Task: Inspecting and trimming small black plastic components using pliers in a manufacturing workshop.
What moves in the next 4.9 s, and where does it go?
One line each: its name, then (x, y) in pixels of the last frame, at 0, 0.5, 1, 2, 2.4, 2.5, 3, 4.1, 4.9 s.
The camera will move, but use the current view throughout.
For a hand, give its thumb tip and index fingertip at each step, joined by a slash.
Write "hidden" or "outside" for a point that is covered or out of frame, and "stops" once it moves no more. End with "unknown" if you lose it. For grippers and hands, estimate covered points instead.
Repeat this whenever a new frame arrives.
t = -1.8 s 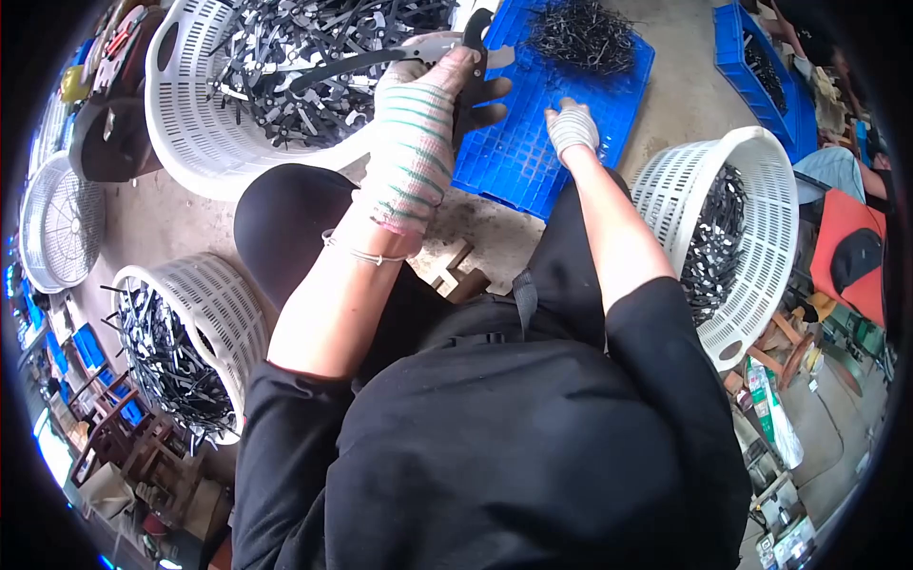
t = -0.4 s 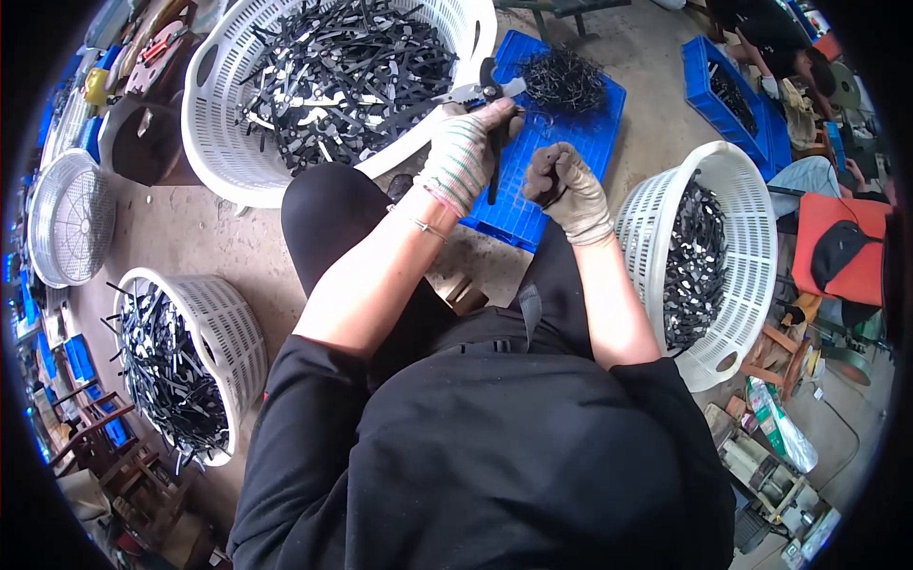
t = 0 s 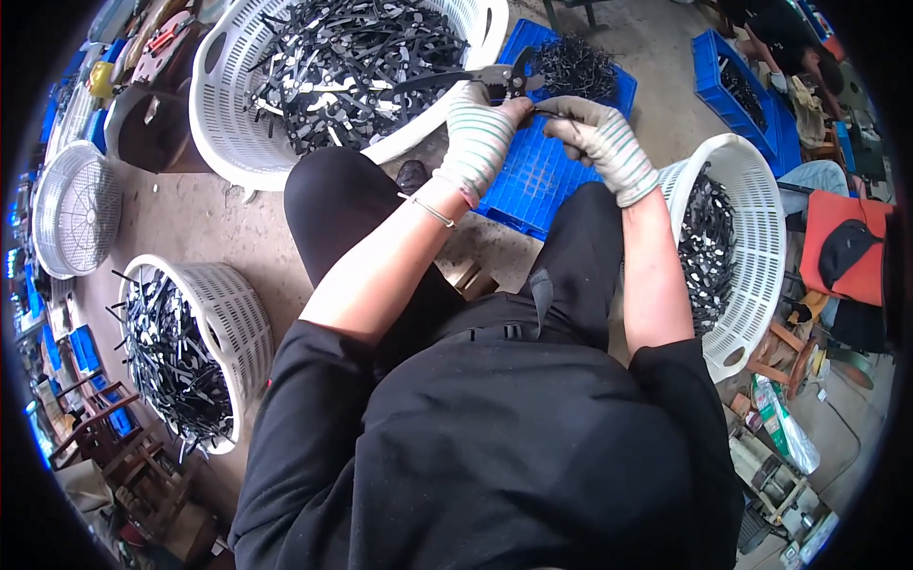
black and silver pruning shears: (515, 81) (518, 94) (530, 112) (535, 109) (538, 113) (539, 116) (519, 144) hidden hidden
small black wire spring: (539, 108) (567, 107) (543, 110) hidden hidden hidden hidden hidden hidden
left hand: (529, 100)/(515, 88) (483, 62)/(512, 76) (479, 77)/(508, 93) (488, 81)/(521, 94) (492, 83)/(521, 98) (494, 86)/(525, 101) (502, 93)/(519, 117) (483, 85)/(485, 93) (489, 73)/(492, 74)
right hand: (550, 126)/(539, 112) (598, 104)/(583, 105) (556, 102)/(549, 109) (571, 113)/(562, 113) (560, 117)/(551, 110) (560, 121)/(552, 107) (543, 140)/(521, 115) (622, 149)/(621, 147) (546, 115)/(557, 127)

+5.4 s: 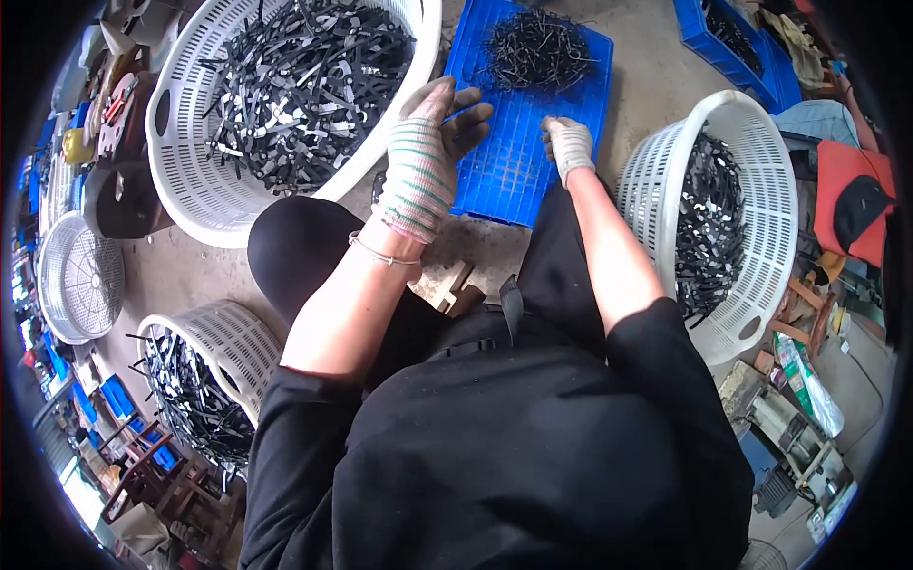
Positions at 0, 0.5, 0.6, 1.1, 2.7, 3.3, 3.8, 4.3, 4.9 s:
black and silver pruning shears: hidden hidden hidden hidden hidden hidden hidden (517, 127) (489, 180)
left hand: (441, 83)/(451, 81) (449, 88)/(459, 85) (451, 89)/(462, 85) (465, 96)/(475, 95) (440, 140)/(445, 138) (438, 159)/(446, 155) (504, 167)/(508, 168) (562, 171)/(563, 168) (484, 221)/(486, 228)
right hand: (546, 119)/(544, 127) (549, 123)/(547, 135) (558, 122)/(553, 132) (545, 130)/(542, 139) (688, 219)/(688, 222) (691, 212)/(695, 224) (731, 249)/(729, 247) (602, 211)/(592, 187) (570, 240)/(541, 237)

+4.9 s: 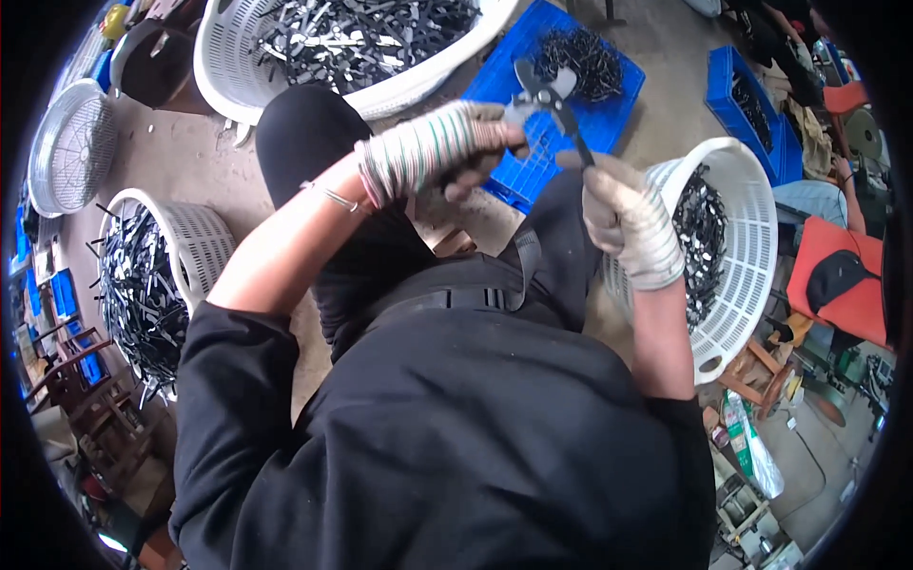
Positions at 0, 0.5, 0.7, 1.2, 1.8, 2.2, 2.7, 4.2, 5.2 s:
black and silver pruning shears: (545, 97) (513, 63) (501, 51) (475, 28) (475, 28) (495, 30) (515, 33) (546, 75) (513, 74)
left hand: (533, 125)/(525, 142) (494, 3)/(496, 11) outside/(483, 2) outside/(468, 3) (443, 2)/(470, 14) outside/(496, 7) (502, 3)/(517, 19) (504, 34)/(533, 61) (486, 37)/(502, 52)
right hand: (600, 162)/(572, 160) (584, 105)/(575, 104) (538, 139)/(557, 140) (559, 136)/(561, 136) (563, 144)/(563, 142) (563, 153)/(564, 155) (566, 116)/(561, 130) (563, 82)/(564, 73) (552, 123)/(554, 99)

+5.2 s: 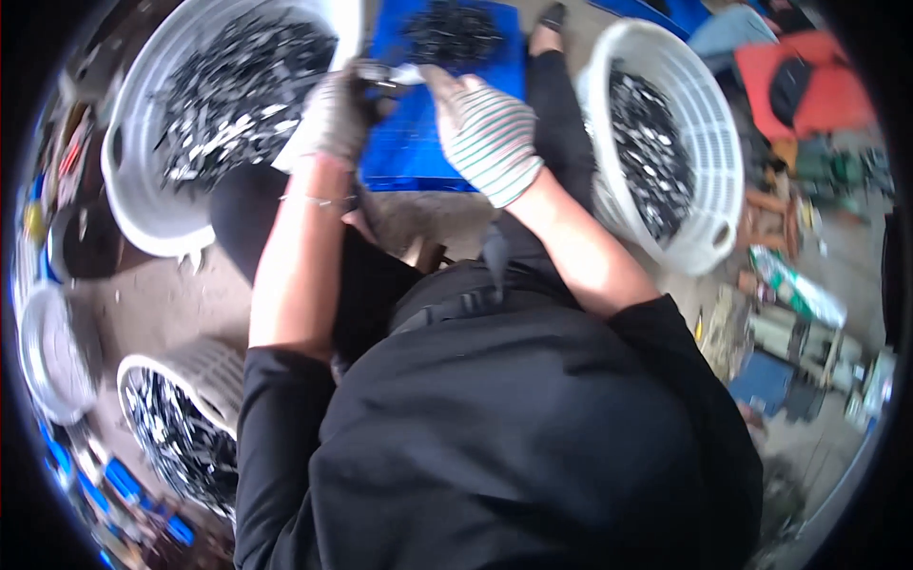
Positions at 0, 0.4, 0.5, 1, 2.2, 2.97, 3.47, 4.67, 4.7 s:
black and silver pruning shears: hidden hidden hidden hidden hidden (472, 11) outside (332, 16) (340, 14)
left hand: (351, 56)/(373, 61) (273, 68)/(299, 72) (297, 62)/(320, 67) (310, 77)/(322, 79) (347, 51)/(369, 52) (451, 50)/(454, 48) (390, 37)/(408, 38) outside outside
right hand: (448, 100)/(438, 77) (631, 122)/(631, 121) (632, 150)/(636, 154) (610, 158)/(620, 159) (626, 175)/(627, 178) outside (479, 39)/(452, 47) (478, 67)/(484, 71) (479, 63)/(482, 68)

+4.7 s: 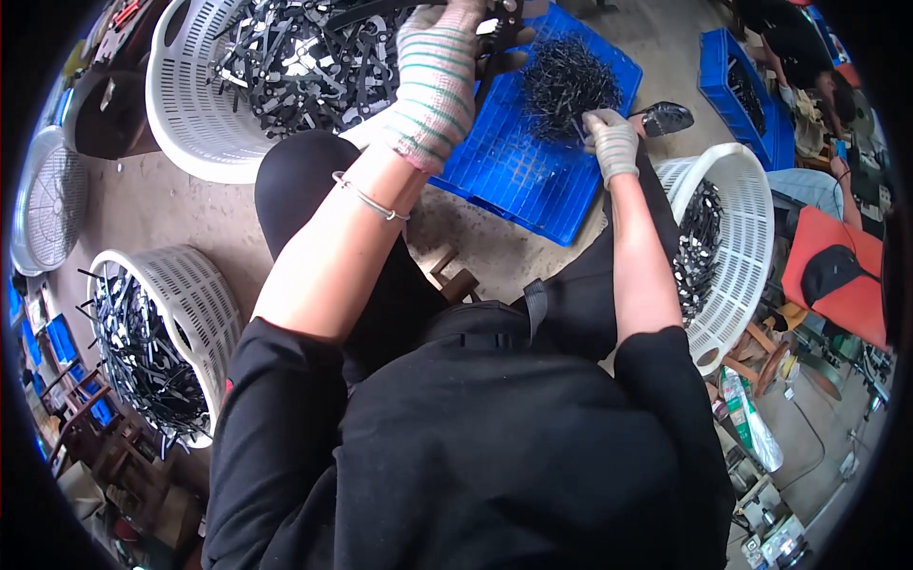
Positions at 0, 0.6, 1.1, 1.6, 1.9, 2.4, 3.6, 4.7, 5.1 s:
black and silver pruning shears: (504, 20) (507, 45) (501, 55) (504, 63) (542, 105) (548, 72) (555, 95) (550, 115) hidden
small black wire spring: hidden (560, 138) (548, 148) (552, 155) (573, 154) hidden hidden hidden hidden
left hand: outside (477, 16)/(503, 27) (472, 17)/(496, 40) (490, 35)/(504, 49) (545, 85)/(542, 84) (556, 99)/(547, 68) (500, 45)/(541, 68) (535, 74)/(537, 78) (428, 26)/(437, 42)
right hand: (582, 114)/(582, 119) (571, 126)/(565, 129) (572, 151)/(563, 150) (598, 163)/(579, 161) (634, 169)/(603, 165) (605, 127)/(555, 135) (580, 102)/(571, 98) (577, 135)/(571, 112) (708, 223)/(703, 222)

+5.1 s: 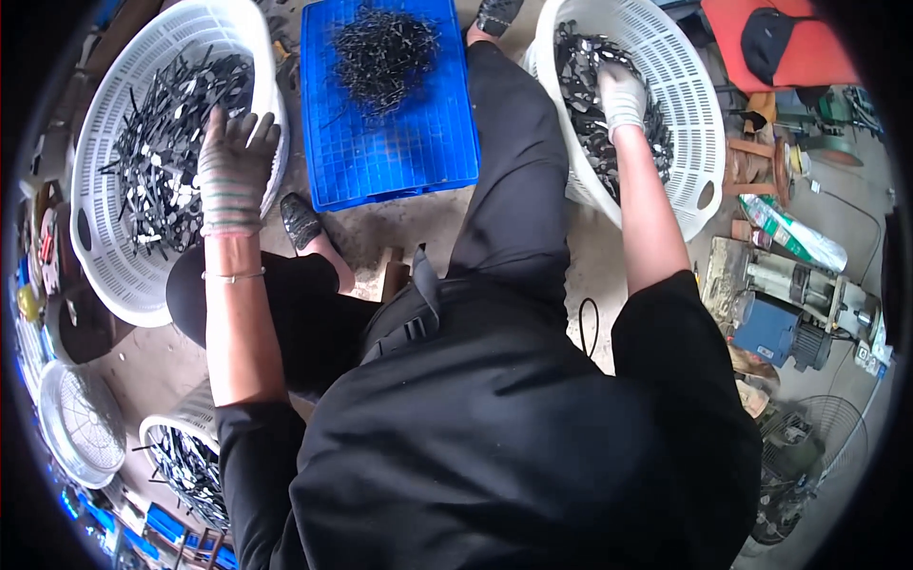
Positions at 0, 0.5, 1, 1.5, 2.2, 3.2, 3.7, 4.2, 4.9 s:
black and silver pruning shears: hidden hidden hidden (547, 31) (272, 88) (259, 63) (190, 80) (211, 72) (321, 68)
left hand: (214, 114)/(240, 113) (231, 129)/(245, 130) (277, 98)/(286, 101) (473, 135)/(470, 97) (272, 104)/(315, 85) (175, 73)/(199, 46) (163, 94)/(193, 66) (181, 85)/(210, 59) (263, 70)/(298, 55)
right hand: (602, 70)/(600, 73) (530, 105)/(540, 115) (630, 122)/(629, 125) (639, 58)/(631, 64) (379, 94)/(369, 74) (355, 87)/(358, 101) (337, 120)/(343, 112) (323, 90)/(333, 93) (374, 43)/(372, 43)

